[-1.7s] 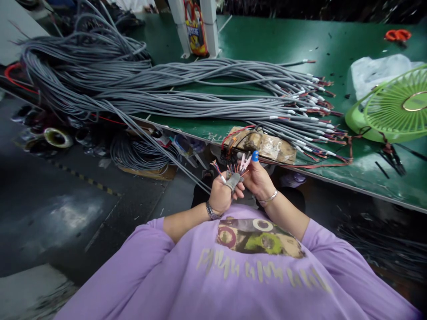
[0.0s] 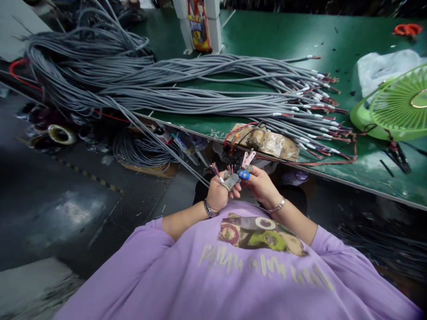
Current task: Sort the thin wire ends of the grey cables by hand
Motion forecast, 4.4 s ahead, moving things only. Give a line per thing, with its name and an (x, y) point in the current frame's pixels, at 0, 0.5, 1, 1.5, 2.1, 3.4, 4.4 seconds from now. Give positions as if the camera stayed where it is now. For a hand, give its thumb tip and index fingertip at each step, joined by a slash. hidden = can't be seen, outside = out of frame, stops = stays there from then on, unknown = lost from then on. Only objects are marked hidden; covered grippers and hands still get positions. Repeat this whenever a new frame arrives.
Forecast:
left hand: (238, 173)/(236, 182) (245, 172)/(241, 178) (244, 173)/(240, 181) (239, 172)/(236, 179) (245, 173)/(239, 178) (241, 194)/(244, 189) (242, 178)/(238, 184)
right hand: (241, 174)/(244, 177) (256, 147)/(244, 158) (257, 146)/(246, 157) (253, 149)/(246, 158) (254, 145)/(245, 154) (241, 186)/(245, 182) (244, 178)/(246, 179)

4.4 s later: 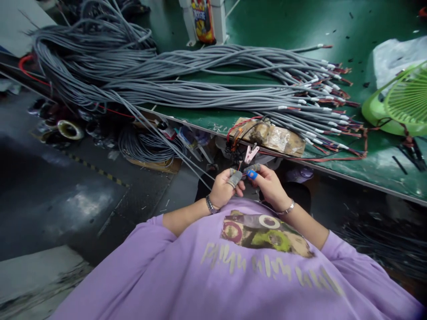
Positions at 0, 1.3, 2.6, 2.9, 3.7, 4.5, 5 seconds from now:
left hand: (244, 173)/(240, 180) (247, 178)/(243, 185) (236, 169)/(234, 174) (237, 169)/(234, 175) (241, 173)/(236, 179) (236, 171)/(233, 176) (242, 175)/(237, 181)
right hand: (246, 173)/(248, 174) (239, 172)/(243, 174) (237, 180)/(242, 177) (242, 174)/(244, 175) (242, 172)/(246, 174) (238, 180)/(244, 180) (242, 171)/(244, 170)

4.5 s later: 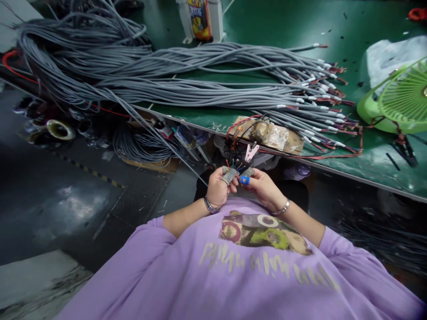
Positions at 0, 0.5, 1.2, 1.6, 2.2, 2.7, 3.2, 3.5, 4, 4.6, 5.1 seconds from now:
left hand: (236, 170)/(234, 175) (243, 174)/(237, 180) (246, 173)/(239, 179) (252, 167)/(247, 171) (251, 169)/(245, 173) (250, 173)/(244, 180) (249, 167)/(241, 174) stops
right hand: (240, 179)/(245, 179) (243, 170)/(245, 169) (263, 144)/(253, 157) (260, 138)/(247, 154) (262, 136)/(247, 151) (260, 140)/(246, 152) (258, 137)/(246, 150) (258, 137)/(247, 150) (259, 141)/(248, 152) (257, 138)/(247, 150) (255, 138)/(248, 148)

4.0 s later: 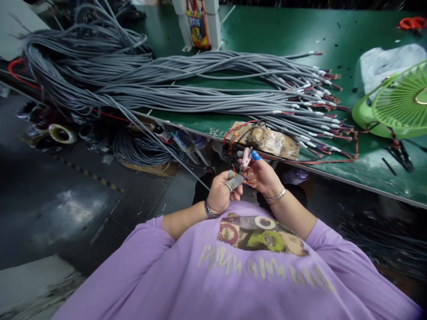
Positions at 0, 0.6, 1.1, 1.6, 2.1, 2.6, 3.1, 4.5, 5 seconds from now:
right hand: (255, 147)/(244, 157) (253, 143)/(243, 155) (251, 143)/(244, 153) (251, 142)/(244, 154) (253, 143)/(244, 154) (252, 143)/(244, 154) (253, 149)/(243, 161) (245, 170)/(248, 171) (256, 144)/(241, 157)

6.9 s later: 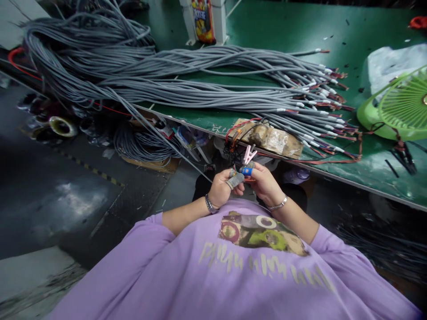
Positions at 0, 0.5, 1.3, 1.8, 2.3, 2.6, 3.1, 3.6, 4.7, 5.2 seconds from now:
left hand: (243, 175)/(241, 183) (245, 167)/(242, 174) (243, 173)/(239, 179) (255, 184)/(246, 184) (245, 173)/(241, 181) (246, 168)/(241, 175) (250, 170)/(242, 178) (243, 173)/(238, 175) (239, 179)/(236, 179) (248, 181)/(242, 182)
right hand: (242, 169)/(245, 172) (259, 146)/(250, 159) (264, 145)/(248, 159) (244, 173)/(245, 173) (257, 147)/(249, 161) (258, 146)/(252, 160) (260, 140)/(247, 156) (259, 144)/(248, 157) (254, 160)/(244, 170) (246, 170)/(245, 173)

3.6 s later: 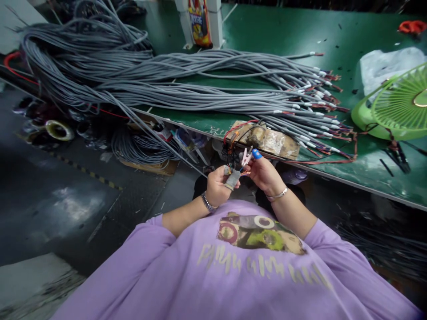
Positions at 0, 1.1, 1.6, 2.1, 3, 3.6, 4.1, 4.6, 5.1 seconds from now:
left hand: (241, 175)/(236, 177) (237, 180)/(235, 181) (246, 182)/(241, 184) (250, 191)/(244, 193) (245, 182)/(239, 186) (237, 175)/(236, 181) (237, 173)/(236, 179) (238, 174)/(237, 180) (240, 175)/(236, 180)
right hand: (257, 146)/(246, 159) (251, 162)/(242, 172) (244, 172)/(243, 175) (240, 176)/(243, 178) (237, 176)/(241, 177) (240, 174)/(240, 174) (238, 171)/(244, 176) (236, 171)/(241, 174) (259, 149)/(249, 162)

